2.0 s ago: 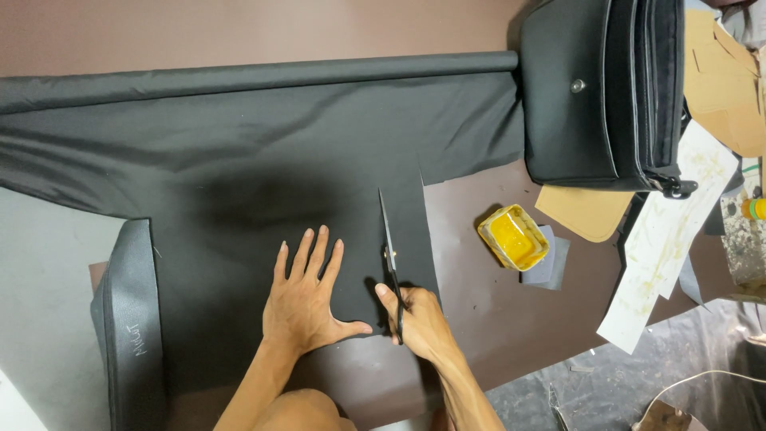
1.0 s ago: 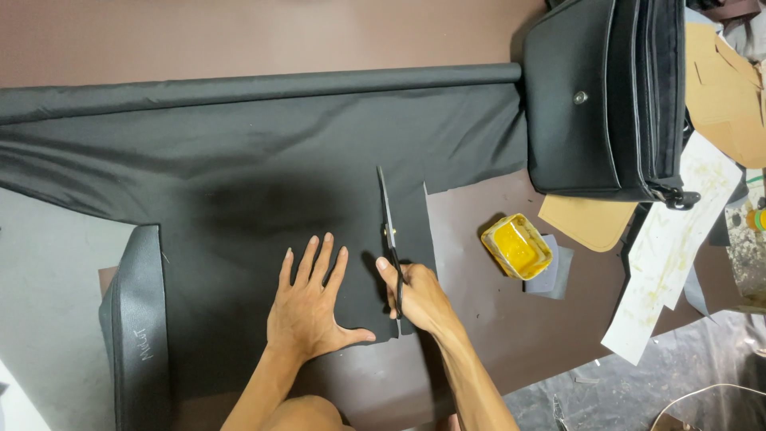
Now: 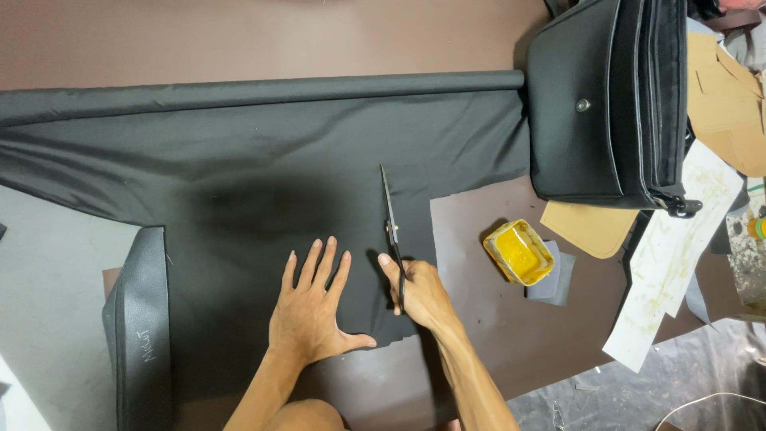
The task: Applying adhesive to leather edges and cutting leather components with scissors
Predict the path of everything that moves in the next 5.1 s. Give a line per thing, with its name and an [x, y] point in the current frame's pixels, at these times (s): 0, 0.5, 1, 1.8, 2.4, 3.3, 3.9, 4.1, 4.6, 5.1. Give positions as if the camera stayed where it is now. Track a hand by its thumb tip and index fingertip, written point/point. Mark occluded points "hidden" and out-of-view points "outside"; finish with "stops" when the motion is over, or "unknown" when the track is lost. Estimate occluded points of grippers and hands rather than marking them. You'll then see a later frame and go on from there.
black-handled tailor scissors: [393, 233] [392, 224] [392, 224] [411, 248] [489, 310] [491, 300] [490, 305] stops
black leather zipper panel: [141, 335] [141, 335] [141, 335] [141, 335] [141, 335] [148, 342] [163, 340] [169, 344] [145, 367] [369, 252]
left hand: [375, 346]/[347, 255] [375, 346]/[346, 254] [376, 345]/[346, 254] [371, 312]/[351, 256] [385, 314]/[359, 260] [119, 362]/[99, 348] [156, 348]/[121, 339] [170, 349]/[130, 343] [153, 369]/[112, 413] [372, 292]/[347, 234]
right hand: [381, 255]/[400, 295] [379, 244]/[397, 286] [380, 245]/[401, 283] [415, 274]/[417, 315] [479, 348]/[476, 358] stops

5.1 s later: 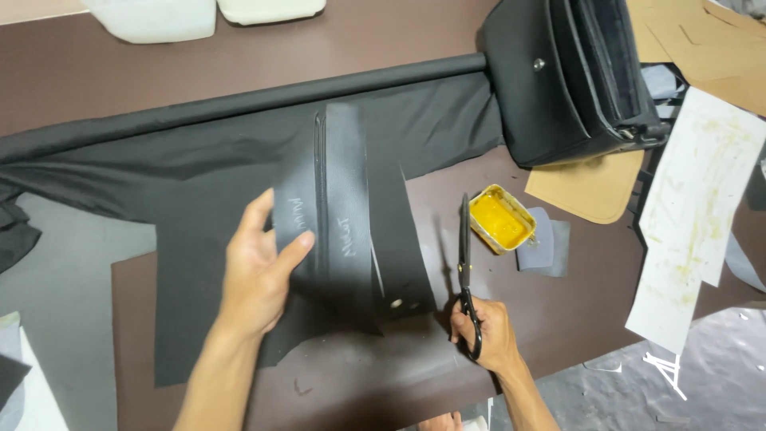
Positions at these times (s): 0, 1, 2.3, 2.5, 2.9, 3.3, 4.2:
black-handled tailor scissors: [466, 272] [466, 267] [469, 263] [469, 265] [440, 248] [412, 284] [447, 254]
black leather zipper panel: [326, 218] [353, 261] [361, 246] [382, 219] [358, 229] [357, 233] [359, 236]
left hand: [309, 238]/[288, 190] [360, 303]/[353, 253] [364, 267]/[354, 216] [374, 235]/[356, 174] [357, 263]/[342, 222] [361, 274]/[353, 241] [374, 314]/[321, 264]
right hand: [455, 311]/[458, 328] [456, 303]/[461, 324] [453, 303]/[458, 324] [454, 304]/[461, 324] [418, 297]/[453, 312] [416, 314]/[443, 324] [434, 292]/[448, 305]

